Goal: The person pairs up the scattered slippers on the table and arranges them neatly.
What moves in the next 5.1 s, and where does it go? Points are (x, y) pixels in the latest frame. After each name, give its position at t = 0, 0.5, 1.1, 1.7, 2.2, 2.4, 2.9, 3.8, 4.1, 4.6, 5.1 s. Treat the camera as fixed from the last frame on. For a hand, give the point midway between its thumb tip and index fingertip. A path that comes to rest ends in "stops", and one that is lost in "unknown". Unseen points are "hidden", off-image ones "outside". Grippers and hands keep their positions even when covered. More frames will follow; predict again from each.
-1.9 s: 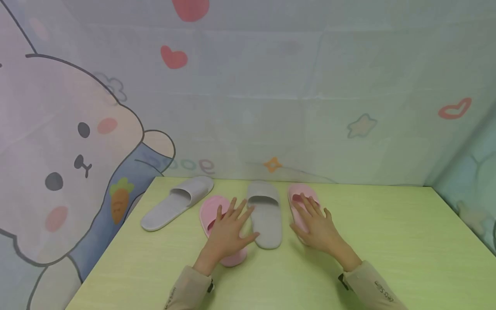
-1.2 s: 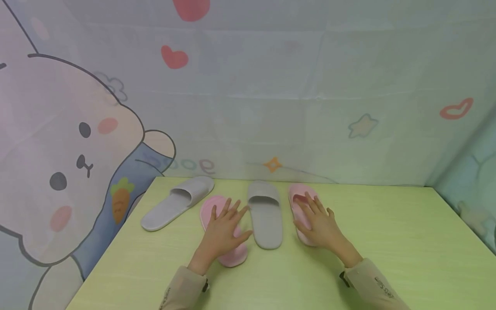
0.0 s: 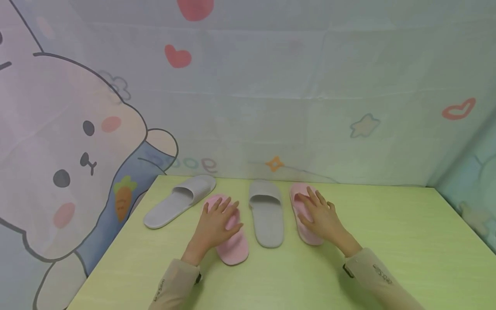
right hand: (294, 202) (295, 201) (294, 198) (293, 198) (293, 195) (294, 194) (292, 192) (289, 189) (288, 190) stops

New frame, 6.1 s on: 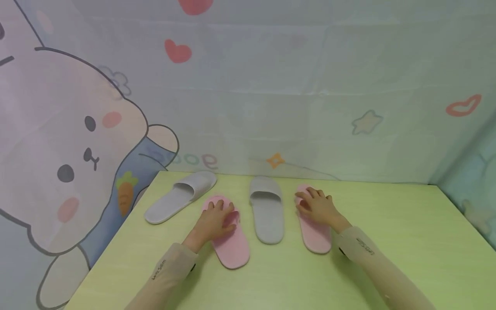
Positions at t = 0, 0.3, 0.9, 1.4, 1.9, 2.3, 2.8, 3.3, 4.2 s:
pink slipper: (226, 231) (227, 233) (228, 235) (229, 235) (228, 235) (228, 235) (229, 235) (228, 237) (234, 237)
pink slipper: (313, 219) (315, 222) (320, 227) stops
left hand: (234, 213) (234, 215) (235, 214) (233, 222) (237, 214) (240, 208) (238, 209) (236, 213) (244, 213)

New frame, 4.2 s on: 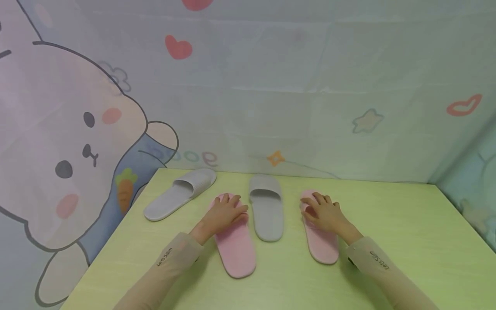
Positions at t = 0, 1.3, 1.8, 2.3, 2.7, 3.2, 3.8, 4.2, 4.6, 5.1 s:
pink slipper: (234, 234) (250, 238) (258, 240) (267, 242) (273, 243) (284, 242) (294, 240) (298, 240) (301, 239) (304, 239)
pink slipper: (319, 226) (322, 229) (324, 232) (328, 234) (329, 234) (331, 235) (335, 236) (337, 236) (339, 237) (342, 238)
left hand: (244, 211) (260, 214) (269, 216) (276, 219) (286, 219) (298, 221) (310, 219) (315, 218) (317, 218) (319, 218)
right hand: (297, 203) (300, 205) (303, 206) (306, 207) (307, 207) (310, 208) (313, 208) (314, 209) stops

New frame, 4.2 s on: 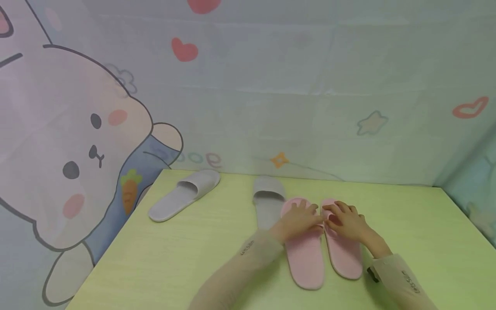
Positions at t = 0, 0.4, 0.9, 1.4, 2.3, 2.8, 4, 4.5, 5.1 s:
pink slipper: (302, 242) (305, 241) (308, 241) (309, 242) (309, 241) (309, 242) (310, 241) (309, 239) (310, 235)
left hand: (319, 220) (322, 220) (324, 220) (326, 220) (321, 223) (317, 227) (314, 238) (313, 240) (314, 235)
right hand: (318, 211) (320, 210) (322, 211) (325, 211) (325, 212) (328, 212) (335, 224) (333, 226) (329, 224)

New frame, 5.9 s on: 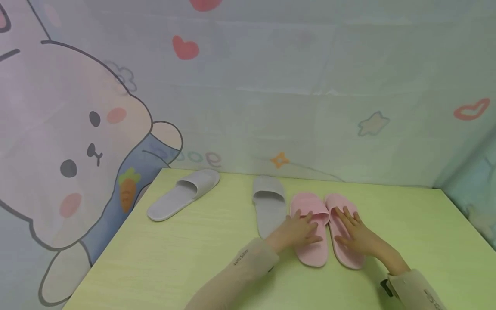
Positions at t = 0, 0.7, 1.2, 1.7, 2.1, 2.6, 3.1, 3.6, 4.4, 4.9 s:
pink slipper: (310, 229) (310, 222) (310, 218) (309, 215) (310, 213) stops
pink slipper: (346, 231) hidden hidden (344, 218) (344, 216) stops
left hand: (315, 228) (313, 224) (313, 221) (312, 218) (314, 215) unknown

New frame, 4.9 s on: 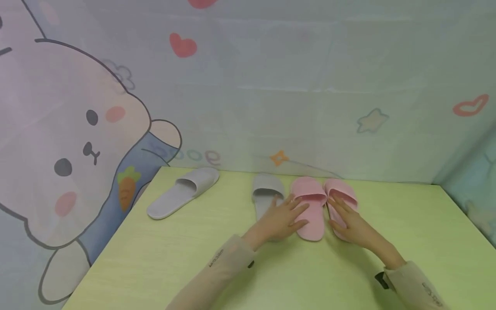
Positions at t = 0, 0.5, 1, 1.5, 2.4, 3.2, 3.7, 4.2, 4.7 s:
left hand: (303, 208) (291, 210) (279, 212) (267, 211) (230, 208) (197, 201) (184, 197) (173, 196) (178, 199)
right hand: (321, 206) (311, 208) (305, 211) (294, 213) (275, 220) (271, 223) (270, 222) (269, 222) (264, 223)

